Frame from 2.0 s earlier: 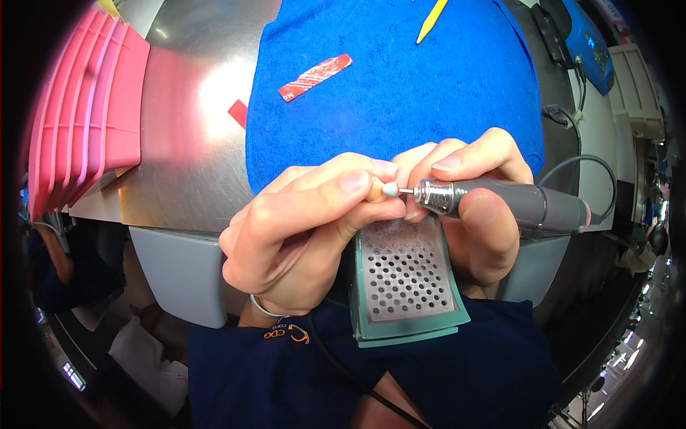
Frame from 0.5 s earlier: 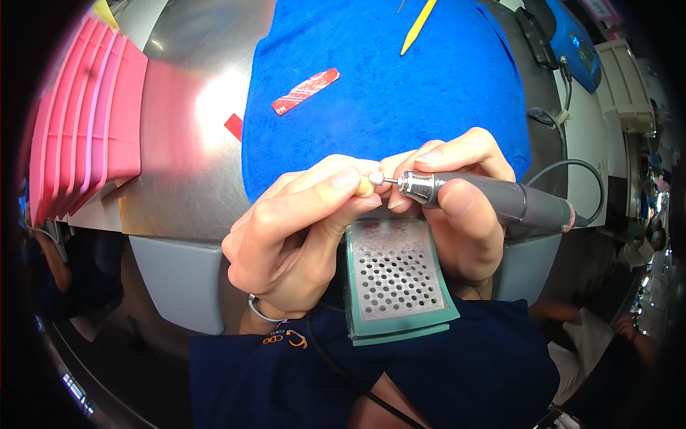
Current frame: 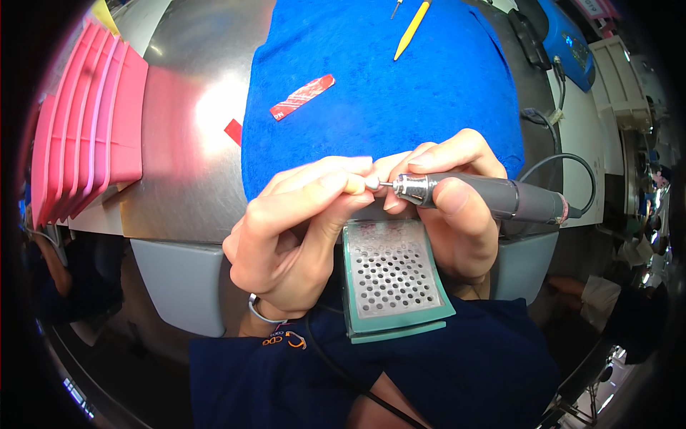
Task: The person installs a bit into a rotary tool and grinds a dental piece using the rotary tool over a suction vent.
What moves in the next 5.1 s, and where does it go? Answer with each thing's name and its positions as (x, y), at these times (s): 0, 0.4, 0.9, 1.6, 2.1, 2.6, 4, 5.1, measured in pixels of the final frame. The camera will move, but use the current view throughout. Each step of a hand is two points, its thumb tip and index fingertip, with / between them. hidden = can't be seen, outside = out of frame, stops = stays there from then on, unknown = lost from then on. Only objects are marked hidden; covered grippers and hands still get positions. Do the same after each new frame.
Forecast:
left hand: (362, 188)/(335, 175) (362, 192)/(335, 176) (363, 192)/(334, 178) (362, 193)/(333, 181) (364, 197)/(330, 190) (365, 194)/(325, 186) (368, 198)/(337, 187) (362, 191)/(331, 186)

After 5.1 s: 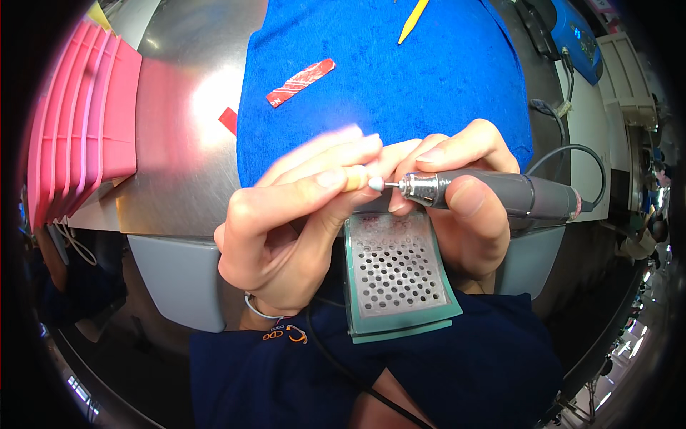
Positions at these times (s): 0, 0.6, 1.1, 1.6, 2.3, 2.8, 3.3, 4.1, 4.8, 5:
gray rotary handpiece: (489, 192) (487, 191) (489, 191) (488, 191) (505, 164) (478, 171) (477, 173) (472, 183) stops
left hand: (365, 183)/(330, 177) (372, 192)/(334, 180) (375, 195)/(334, 186) (375, 196)/(333, 187) (363, 188)/(320, 158) (355, 187)/(307, 164) (355, 174)/(322, 153) (358, 184)/(326, 172) (351, 185)/(323, 176) (351, 187)/(321, 176)
right hand: (468, 182)/(427, 160) (459, 188)/(424, 164) (464, 185)/(426, 166) (461, 186)/(422, 164) (554, 178)/(489, 131) (517, 168)/(423, 99) (525, 170)/(436, 121) (508, 181)/(421, 144) (504, 185)/(418, 144) (501, 185)/(417, 145)

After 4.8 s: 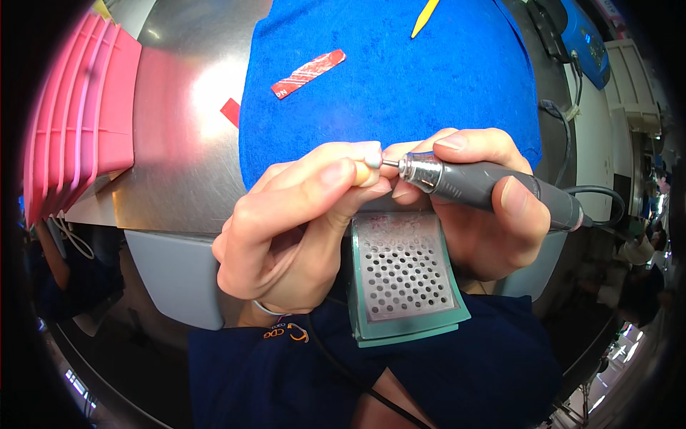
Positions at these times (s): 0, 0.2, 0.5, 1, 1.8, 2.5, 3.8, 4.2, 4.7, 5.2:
small cream-colored dental piece: (366, 174) (365, 175) (362, 175) (362, 176) (364, 189) (365, 188) (372, 193) stops
left hand: (361, 184)/(333, 174) (361, 186)/(332, 175) (361, 187)/(331, 177) (363, 186)/(334, 176) (371, 198)/(333, 190) (379, 196)/(339, 194) (365, 200)/(335, 194) (368, 202)/(334, 192) (369, 200)/(342, 192) (359, 194)/(346, 186)

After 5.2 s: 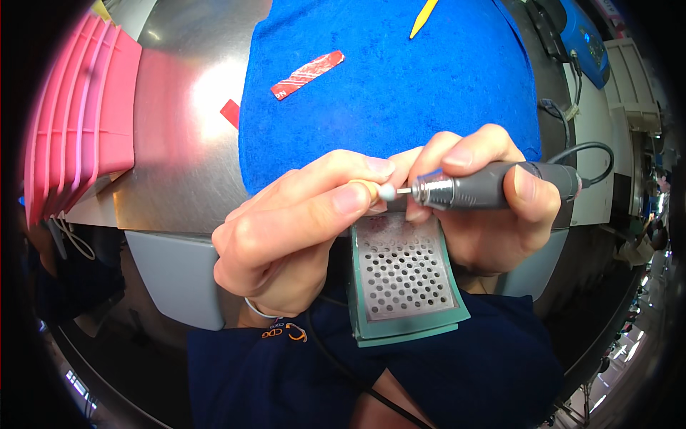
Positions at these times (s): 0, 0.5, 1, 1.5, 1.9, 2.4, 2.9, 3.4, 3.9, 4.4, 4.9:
gray rotary handpiece: (496, 186) (495, 182) (494, 189) (494, 182) (496, 176) (507, 164) (498, 178) (511, 168) (514, 180) (505, 177) (508, 192)
small cream-colored dental piece: (370, 192) (372, 193) (371, 195) (365, 179) (366, 169) (276, 164) (304, 158) (338, 152) (381, 146) (359, 135) (370, 165)
left hand: (359, 194)/(345, 185) (364, 200)/(341, 186) (362, 201)/(336, 188) (364, 187)/(331, 179) (366, 178)/(335, 167) (305, 146)/(291, 134) (298, 127)/(295, 119) (389, 162)/(381, 131) (374, 168)/(356, 134) (355, 155)/(335, 138) (370, 173)/(345, 169)
right hand: (530, 176)/(455, 165) (529, 175)/(455, 163) (529, 178)/(455, 166) (533, 176)/(456, 150) (532, 173)/(457, 140) (460, 163)/(414, 159) (445, 147)/(396, 120) (505, 143)/(464, 118) (487, 154)/(447, 126) (486, 151)/(433, 122) (482, 181)/(439, 150)

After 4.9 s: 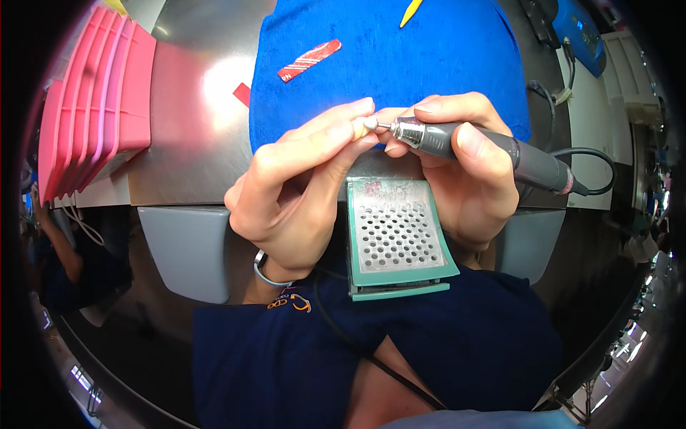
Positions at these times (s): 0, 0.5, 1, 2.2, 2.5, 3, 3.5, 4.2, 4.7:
left hand: (361, 137)/(338, 129) (360, 136)/(330, 129) (358, 137)/(327, 126) (360, 132)/(324, 113) (355, 141)/(324, 128) (355, 142)/(323, 134) (358, 144)/(322, 138) (355, 146)/(319, 139) (356, 146)/(324, 128)
right hand: (460, 139)/(419, 112) (466, 136)/(413, 113) (473, 134)/(418, 112) (474, 130)/(414, 101) (466, 135)/(410, 106) (460, 139)/(404, 107) (462, 140)/(406, 109) (471, 139)/(411, 113) (489, 129)/(425, 105)

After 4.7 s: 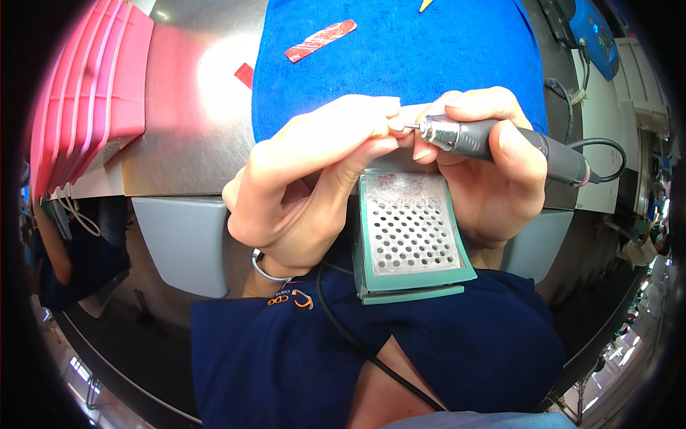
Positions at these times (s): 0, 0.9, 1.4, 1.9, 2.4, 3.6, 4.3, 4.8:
left hand: (373, 139)/(340, 118) (371, 141)/(339, 123) (370, 140)/(342, 126) (370, 141)/(338, 124) (369, 139)/(337, 119) (373, 128)/(342, 104) (371, 137)/(338, 123) (377, 142)/(338, 130)
right hand: (518, 131)/(452, 99) (511, 140)/(445, 111) (508, 140)/(443, 109) (513, 142)/(445, 109) (507, 139)/(441, 101) (520, 132)/(454, 96) (513, 141)/(450, 104) (510, 140)/(447, 105)

